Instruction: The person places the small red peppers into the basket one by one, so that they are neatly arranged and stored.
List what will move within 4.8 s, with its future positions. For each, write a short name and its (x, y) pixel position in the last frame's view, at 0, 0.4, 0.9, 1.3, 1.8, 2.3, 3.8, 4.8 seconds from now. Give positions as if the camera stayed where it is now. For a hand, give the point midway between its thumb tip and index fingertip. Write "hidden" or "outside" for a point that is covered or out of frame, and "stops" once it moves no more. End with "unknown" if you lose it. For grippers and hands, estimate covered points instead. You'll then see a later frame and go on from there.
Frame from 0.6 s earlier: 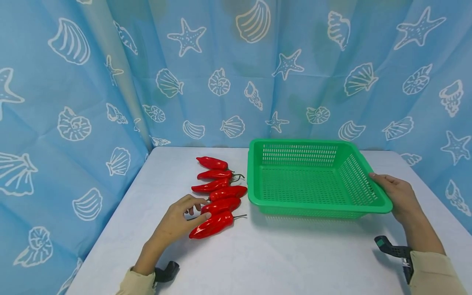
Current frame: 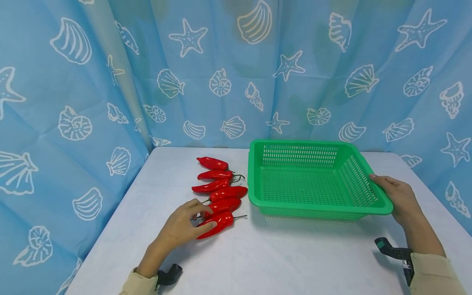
red chili pepper: (215, 225) (215, 224) (216, 224) (216, 222) (210, 202) (223, 177) (294, 148) (329, 164)
left hand: (219, 218) (220, 220) (220, 223) (221, 219) (216, 199) (227, 175) (294, 151) (328, 161)

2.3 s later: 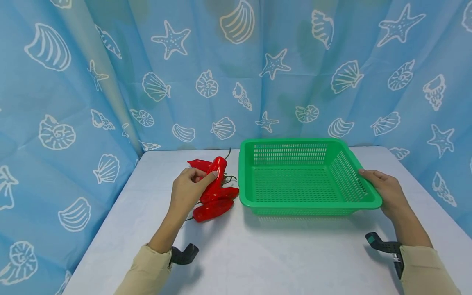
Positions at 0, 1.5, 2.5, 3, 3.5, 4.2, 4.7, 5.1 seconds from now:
red chili pepper: (213, 179) (283, 147) (319, 161) (326, 168) (326, 171) (325, 183) (327, 185) (333, 188)
left hand: (216, 177) (282, 150) (316, 158) (324, 166) (326, 168) (325, 180) (326, 182) (328, 176)

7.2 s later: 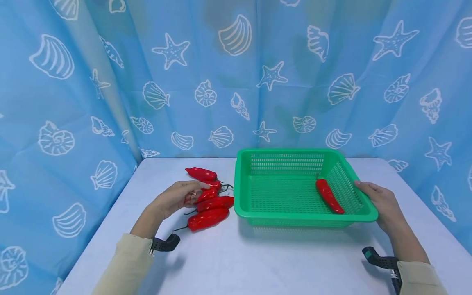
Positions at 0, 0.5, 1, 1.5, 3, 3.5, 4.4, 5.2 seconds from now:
red chili pepper: (208, 219) (208, 219) (207, 218) (208, 229) (209, 242) (201, 220) (223, 174) (258, 160)
left hand: (211, 189) (204, 200) (201, 216) (205, 222) (213, 238) (205, 218) (223, 175) (255, 163)

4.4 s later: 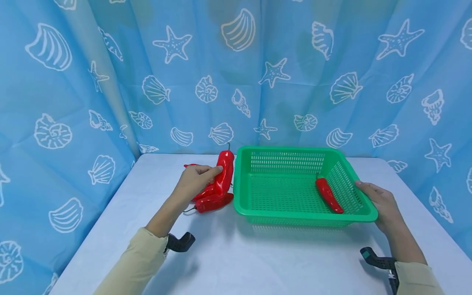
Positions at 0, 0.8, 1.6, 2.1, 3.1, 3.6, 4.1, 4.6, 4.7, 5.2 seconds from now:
red chili pepper: (223, 172) (259, 159) (283, 157) (300, 161) (312, 180) (310, 187) (316, 194) stops
left hand: (223, 172) (256, 161) (282, 160) (298, 162) (309, 178) (310, 184) (313, 191) (309, 186) (309, 184) (295, 165)

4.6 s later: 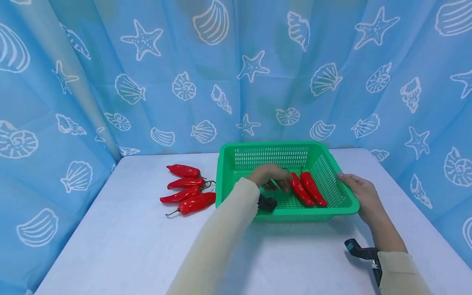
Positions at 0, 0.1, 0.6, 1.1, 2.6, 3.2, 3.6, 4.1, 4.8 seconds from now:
red chili pepper: (198, 203) (198, 203) (198, 203) (198, 203) (198, 203) (183, 205) (184, 219) (182, 218) (189, 217)
left hand: (292, 181) (292, 179) (277, 161) (242, 148) (196, 185) (199, 199) (197, 200) (185, 200) (198, 206)

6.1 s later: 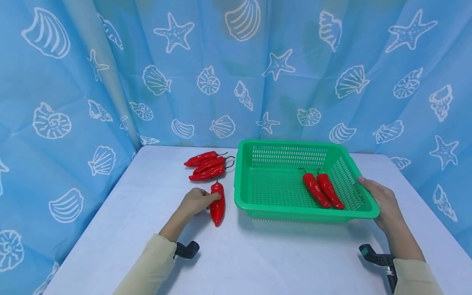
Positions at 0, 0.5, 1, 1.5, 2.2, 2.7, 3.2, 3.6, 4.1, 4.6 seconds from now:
red chili pepper: (218, 203) (209, 193) (215, 176) (232, 164) (268, 156) (286, 158) (291, 163) (296, 168) (303, 172) (302, 182)
left hand: (219, 199) (210, 188) (215, 172) (230, 163) (266, 153) (284, 154) (288, 158) (293, 162) (298, 166) (299, 174)

